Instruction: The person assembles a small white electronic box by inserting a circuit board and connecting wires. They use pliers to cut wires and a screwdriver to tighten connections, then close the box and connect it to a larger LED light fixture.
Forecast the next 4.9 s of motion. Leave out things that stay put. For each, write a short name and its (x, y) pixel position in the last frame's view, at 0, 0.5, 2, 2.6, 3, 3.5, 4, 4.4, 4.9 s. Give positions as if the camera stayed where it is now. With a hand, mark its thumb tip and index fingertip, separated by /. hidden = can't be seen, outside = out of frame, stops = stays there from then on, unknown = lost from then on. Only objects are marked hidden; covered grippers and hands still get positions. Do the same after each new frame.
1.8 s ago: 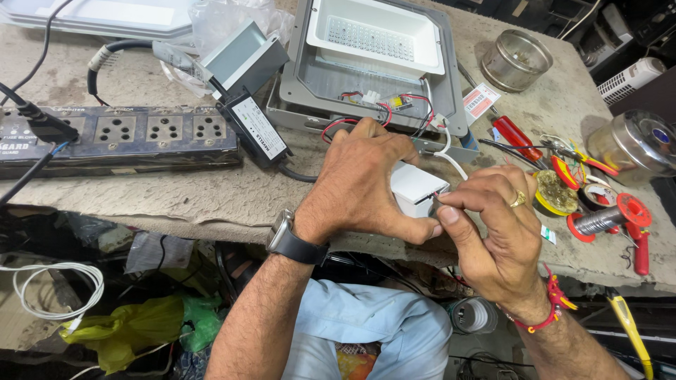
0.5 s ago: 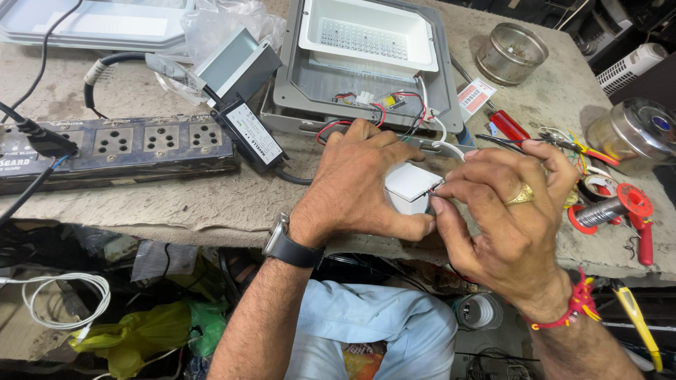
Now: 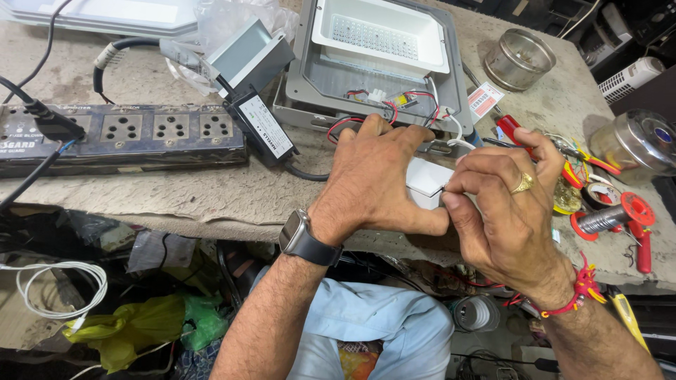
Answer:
white plastic driver box: (419, 193) (418, 198) (423, 212) (392, 198) (392, 198) (392, 198) (392, 198) (392, 198) (370, 199)
white box lid marked VSP: (425, 174) (424, 180) (416, 192) (410, 173) (432, 172) (440, 134) (433, 131) (413, 171) (399, 179)
left hand: (437, 222)/(424, 136) (436, 224)/(419, 134) (425, 201)/(426, 148) (352, 170)/(342, 144) (375, 181)/(363, 146) (425, 233)/(409, 198) (371, 197)/(349, 164) (332, 159)/(324, 138) (337, 169)/(326, 136)
right hand: (442, 191)/(454, 185) (454, 213)/(458, 209) (416, 231)/(448, 184) (431, 207)/(461, 173) (474, 190)/(522, 132) (449, 158)/(443, 113) (447, 142)/(424, 121) (418, 198)/(420, 162) (405, 205)/(402, 173)

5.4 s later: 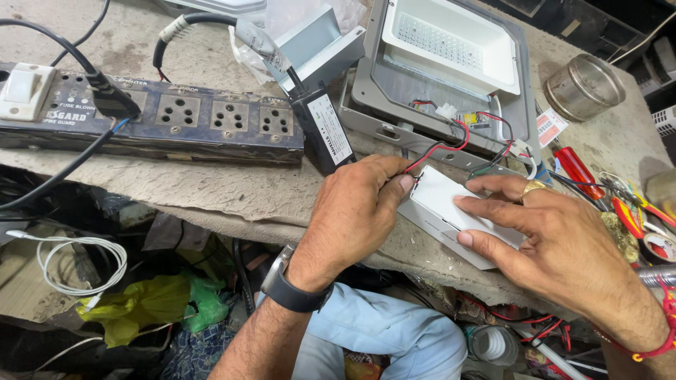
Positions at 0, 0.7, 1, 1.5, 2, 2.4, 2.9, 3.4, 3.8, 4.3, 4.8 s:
white plastic driver box: (441, 225) (443, 225) (444, 226) (454, 228) (470, 236) (520, 250) (511, 252) (506, 252) (506, 259) (532, 272) (532, 255)
white box lid marked VSP: (459, 208) (461, 212) (456, 210) (459, 215) (463, 221) (470, 224) (455, 226) (446, 228) (447, 231) (465, 235) (467, 228)
left hand: (410, 178)/(410, 166) (414, 177)/(400, 184) (425, 180)/(408, 177) (434, 165)/(404, 179) (431, 174)/(408, 160) (488, 273)/(488, 213) (488, 271)/(476, 223) (459, 275)/(482, 214) (452, 281)/(480, 221) (462, 272)/(478, 210) (488, 280)/(483, 209)
right hand: (463, 242)/(462, 205) (468, 249)/(462, 212) (465, 250)/(451, 207) (457, 251)/(448, 213) (460, 266)/(447, 212) (431, 267)/(457, 238) (501, 267)/(501, 242) (482, 283)/(486, 267) (474, 273)/(487, 263) (489, 256)/(502, 242) (483, 253)/(501, 243)

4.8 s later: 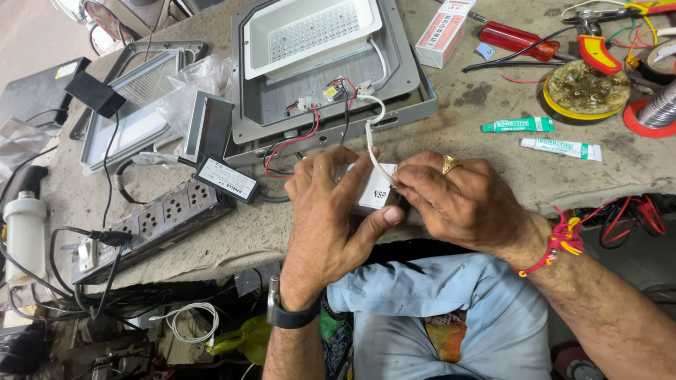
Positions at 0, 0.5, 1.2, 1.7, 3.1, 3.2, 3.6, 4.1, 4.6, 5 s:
white plastic driver box: (359, 192) (341, 188) (348, 191) (350, 197) (352, 195) (350, 194) (348, 194) (347, 188) (347, 188) (357, 185)
white box lid marked VSP: (359, 182) (341, 180) (348, 183) (350, 188) (352, 187) (350, 187) (348, 183) (347, 179) (346, 176) (356, 177)
left hand: (405, 215)/(369, 155) (397, 195)/(376, 159) (401, 201)/(375, 161) (424, 229)/(378, 159) (421, 236)/(373, 165) (419, 237)/(373, 175) (412, 238)/(382, 191) (392, 211)/(384, 194) (378, 224)/(356, 174) (364, 203)/(354, 169)
right hand: (403, 190)/(404, 175) (415, 196)/(417, 186) (414, 196)/(418, 187) (415, 194)/(423, 191) (411, 213)/(399, 205) (408, 213)/(398, 204) (408, 220)/(398, 203) (411, 217)/(409, 211) (398, 221)/(418, 165) (413, 220)/(411, 171)

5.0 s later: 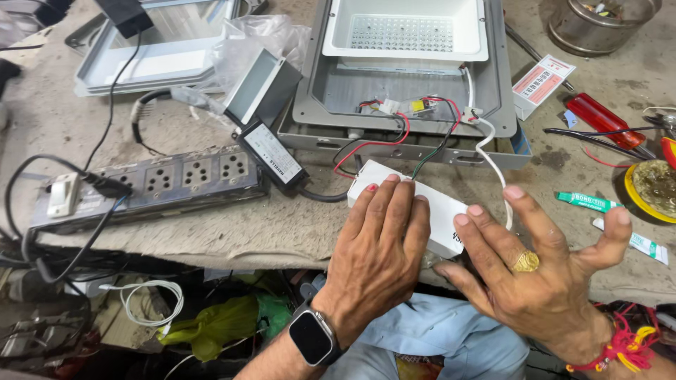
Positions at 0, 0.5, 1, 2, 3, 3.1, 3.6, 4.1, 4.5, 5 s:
white plastic driver box: (410, 215) (410, 213) (412, 218) (413, 211) (416, 230) stops
left hand: (417, 238)/(419, 200) (407, 263)/(419, 195) (414, 286)/(404, 197) (412, 283)/(400, 172) (400, 291)/(386, 248) (419, 302)/(412, 273) (395, 344)/(392, 296) (396, 335)/(403, 307) (349, 289)/(343, 288) (342, 157)/(351, 137)
right hand: (451, 267)/(468, 218) (440, 254)/(461, 218) (435, 180)/(410, 169) (429, 264)/(437, 203) (499, 372)/(542, 363) (543, 361)/(533, 343) (550, 366)/(493, 332) (499, 353)/(471, 334) (455, 367)/(480, 350) (653, 217)/(649, 215)

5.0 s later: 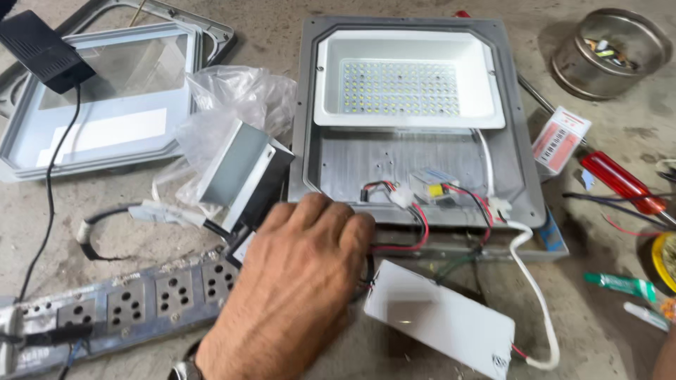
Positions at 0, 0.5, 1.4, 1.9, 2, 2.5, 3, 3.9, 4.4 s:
small clear wired module with yellow part: (435, 185) (435, 185) (435, 185) (473, 231) (504, 222) (498, 217) (509, 205) (486, 215) (482, 212)
left hand: (352, 263)/(360, 235) (380, 297)/(378, 281) (330, 278)/(352, 236) (387, 215)/(396, 210) (390, 219)/(372, 218) (404, 225)/(382, 212) (404, 230)/(375, 221) (400, 220)/(382, 222) (398, 216)/(367, 230)
right hand: (651, 255)/(646, 252) (650, 250)/(624, 245) (496, 235)/(456, 221) (494, 246)/(459, 202) (504, 247)/(491, 193) (508, 244)/(485, 196) (511, 221)/(494, 184) (492, 236)/(474, 192) (485, 238)/(466, 193)

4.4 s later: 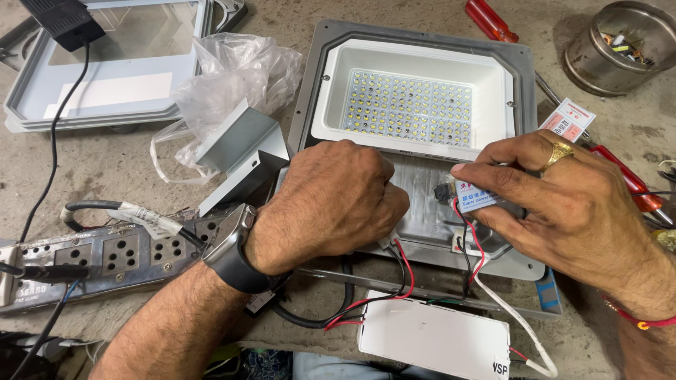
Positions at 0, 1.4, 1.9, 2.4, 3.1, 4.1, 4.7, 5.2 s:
white plastic driver box: (433, 339) (433, 339) (433, 339) (433, 339) (438, 339) (503, 210) (432, 215) (437, 213)
white box lid marked VSP: (433, 337) (433, 337) (433, 337) (433, 337) (438, 337) (505, 200) (432, 211) (438, 211)
small clear wired module with yellow part: (472, 193) (394, 156) (372, 174) (367, 186) (348, 180) (358, 135) (353, 160) (346, 173)
left hand: (390, 192)/(358, 204) (358, 131)/(355, 72) (332, 174)/(354, 87) (342, 183)/(343, 177) (324, 203)/(327, 178) (345, 168)/(320, 146) (328, 180)/(315, 161) (328, 186)/(315, 166)
right hand: (474, 222)/(460, 174) (422, 189)/(381, 161) (375, 198)/(360, 164) (419, 232)/(422, 200) (432, 365)/(473, 316) (507, 247)/(548, 173) (467, 248)/(465, 202) (507, 209)/(507, 175)

